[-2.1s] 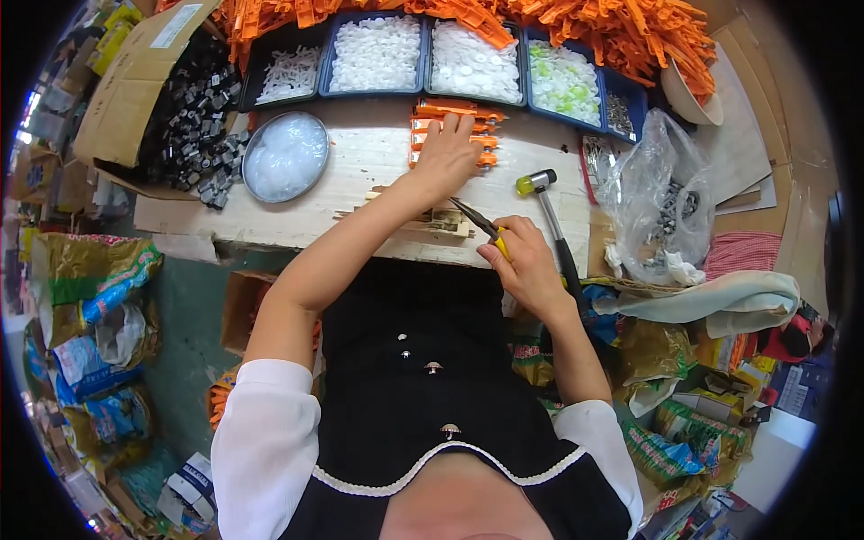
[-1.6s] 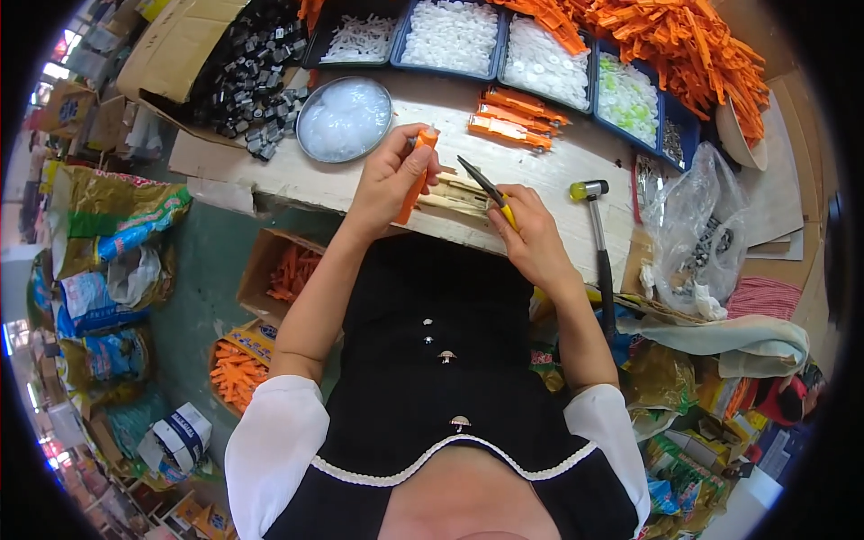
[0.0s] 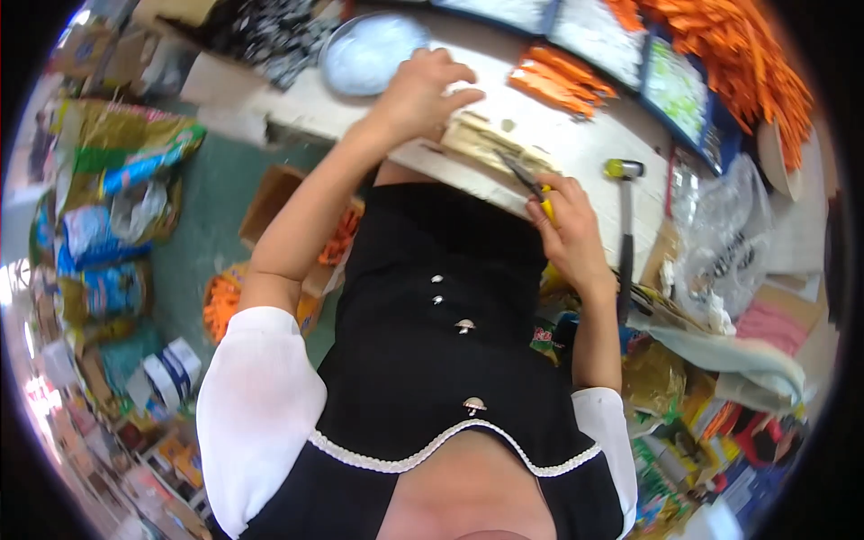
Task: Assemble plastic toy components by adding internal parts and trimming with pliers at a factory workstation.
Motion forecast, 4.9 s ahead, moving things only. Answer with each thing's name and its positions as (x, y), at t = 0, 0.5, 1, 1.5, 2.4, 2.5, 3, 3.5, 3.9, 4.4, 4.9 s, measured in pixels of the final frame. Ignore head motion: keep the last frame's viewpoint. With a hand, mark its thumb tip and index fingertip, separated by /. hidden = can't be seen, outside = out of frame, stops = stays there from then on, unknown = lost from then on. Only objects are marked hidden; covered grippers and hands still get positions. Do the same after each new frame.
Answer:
yellow-handled needle-nose pliers: (537, 192) (575, 208) (582, 189) (547, 173) (473, 200) (491, 191) (556, 195) (536, 158) (518, 172) (495, 198) (520, 184)
assembled orange plastic toy body: (551, 93) (539, 102) (505, 75) (465, 163) (371, 232) (324, 243) hidden hidden hidden hidden hidden
assembled orange plastic toy body: (559, 82) (559, 82) (559, 82) (559, 82) (559, 82) (559, 82) (551, 95) (454, 132) (462, 137) (409, 204) hidden
left hand: (468, 103)/(464, 86) (551, 114)/(561, 104) (510, 91)/(523, 75) (477, 134)/(510, 123) (392, 204)/(407, 211) (353, 217)/(354, 212) (560, 117)/(572, 104) (464, 107)/(476, 91) (478, 141)/(480, 125) (436, 162)/(451, 177) (417, 133)/(415, 116)
right hand: (537, 205)/(543, 192) (570, 221)/(578, 211) (572, 198)/(579, 191) (536, 185)/(540, 174) (476, 222)/(490, 210) (489, 215)/(503, 205) (550, 210)/(561, 205) (527, 177)/(534, 165) (508, 188)/(519, 178) (489, 218)/(506, 212) (513, 201)/(529, 197)

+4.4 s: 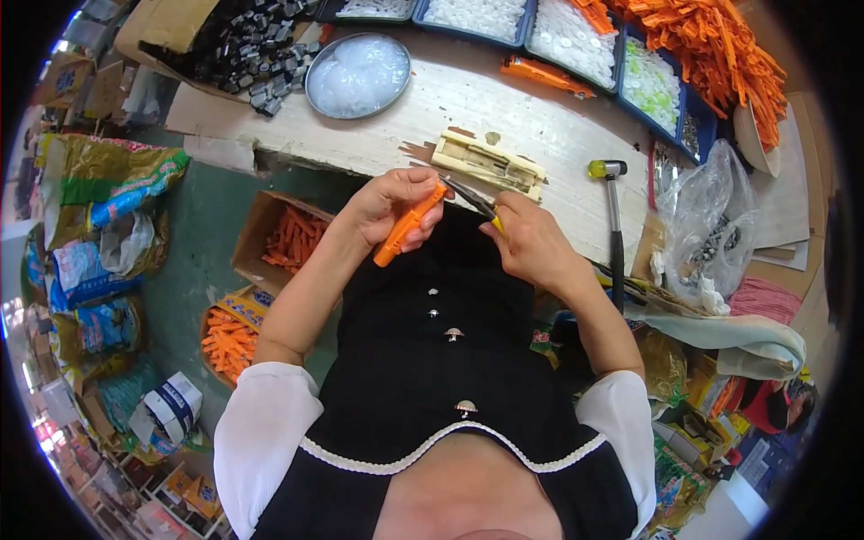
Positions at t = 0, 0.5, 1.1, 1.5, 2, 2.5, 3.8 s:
yellow-handled needle-nose pliers: (489, 211) (512, 195) (558, 194) (540, 164) (516, 186) (450, 211) (529, 162)
assembled orange plastic toy body: (545, 78) (545, 78) (500, 93) (475, 126) (462, 159) (347, 255) hidden
assembled orange plastic toy body: (549, 72) (549, 72) (549, 72) (549, 72) (549, 72) (549, 72) (452, 147)
left hand: (430, 180)/(445, 193) (409, 153)/(405, 136) (514, 102)/(522, 92) (486, 129)/(491, 112) (476, 150)/(480, 148) (373, 223)/(377, 223) (462, 121)/(469, 105)
right hand: (484, 230)/(499, 223) (506, 212)/(521, 207) (550, 208)/(559, 202) (531, 177)/(532, 168) (507, 205)/(519, 200) (460, 231)/(467, 217) (522, 179)/(526, 170)

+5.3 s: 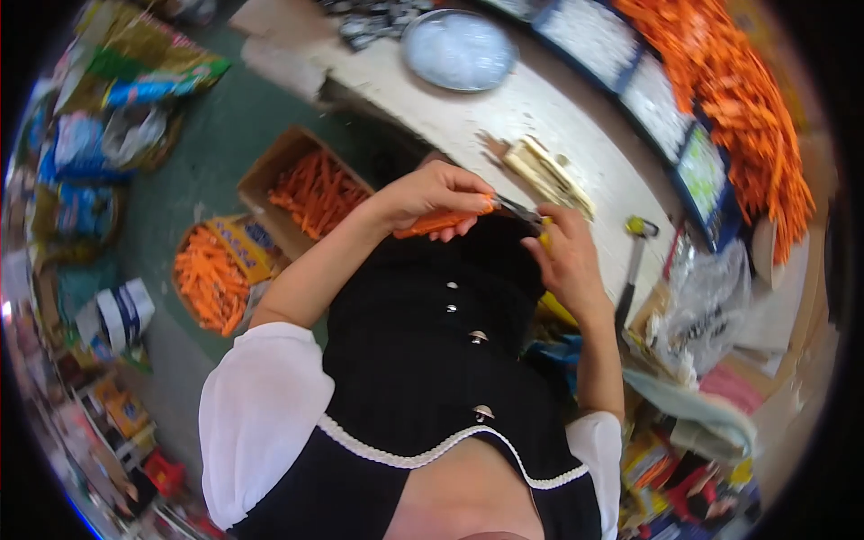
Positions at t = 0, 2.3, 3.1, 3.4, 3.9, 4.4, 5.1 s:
yellow-handled needle-nose pliers: (536, 221) (667, 291) (659, 286) (671, 282) stops
orange plastic shell half: hidden hidden hidden hidden hidden (715, 85) (724, 112)
left hand: (479, 204)/(489, 206) (350, 249)/(348, 251) (317, 191)/(317, 187) (330, 76)/(331, 66) (366, 37)/(372, 19) (366, 37)/(362, 20) (373, 34)/(358, 26)
right hand: (537, 241)/(548, 229) (667, 300)/(674, 298) (672, 281)/(677, 276) (659, 192)/(663, 183) (681, 89)/(683, 82) (707, 84)/(709, 78) (722, 123)/(727, 121)

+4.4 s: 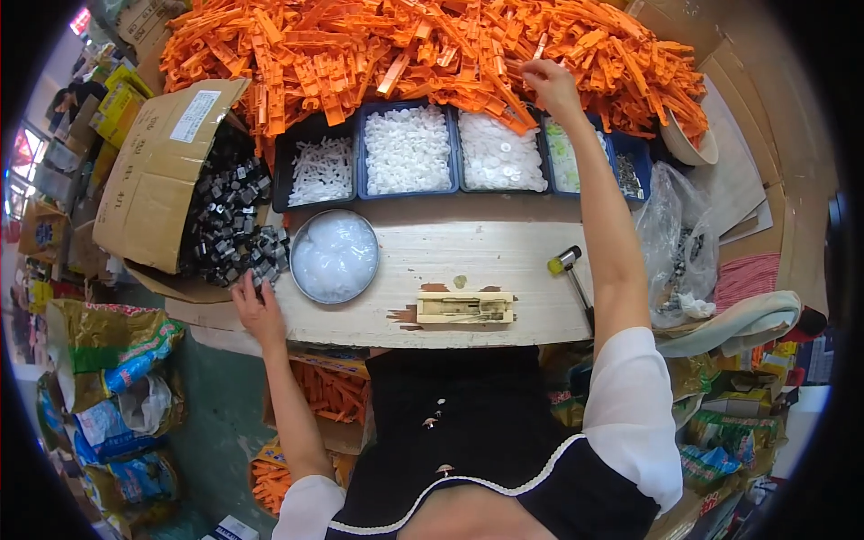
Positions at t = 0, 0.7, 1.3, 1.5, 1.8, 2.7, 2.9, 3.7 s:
orange plastic shell half: (529, 70) (552, 93) (496, 239) (473, 290) (475, 289) (447, 303) (456, 303) (454, 300)
small grey and black gearbox: hidden hidden (267, 282) (274, 292) (303, 294) (416, 298) (431, 302) (431, 299)
left hand: (264, 283)/(251, 272) (267, 277)/(253, 278) (280, 287)/(270, 279) (291, 301)/(280, 289) (304, 311)/(292, 296) (416, 308)/(417, 291) (430, 308)/(434, 294) (428, 298)/(423, 293)
right hand: (522, 77)/(520, 69) (557, 106)/(560, 97) (494, 300)/(497, 294) (463, 322)/(462, 293) (456, 313)/(458, 297) (461, 301)/(454, 285) (461, 296)/(458, 284) (460, 292)/(459, 285)

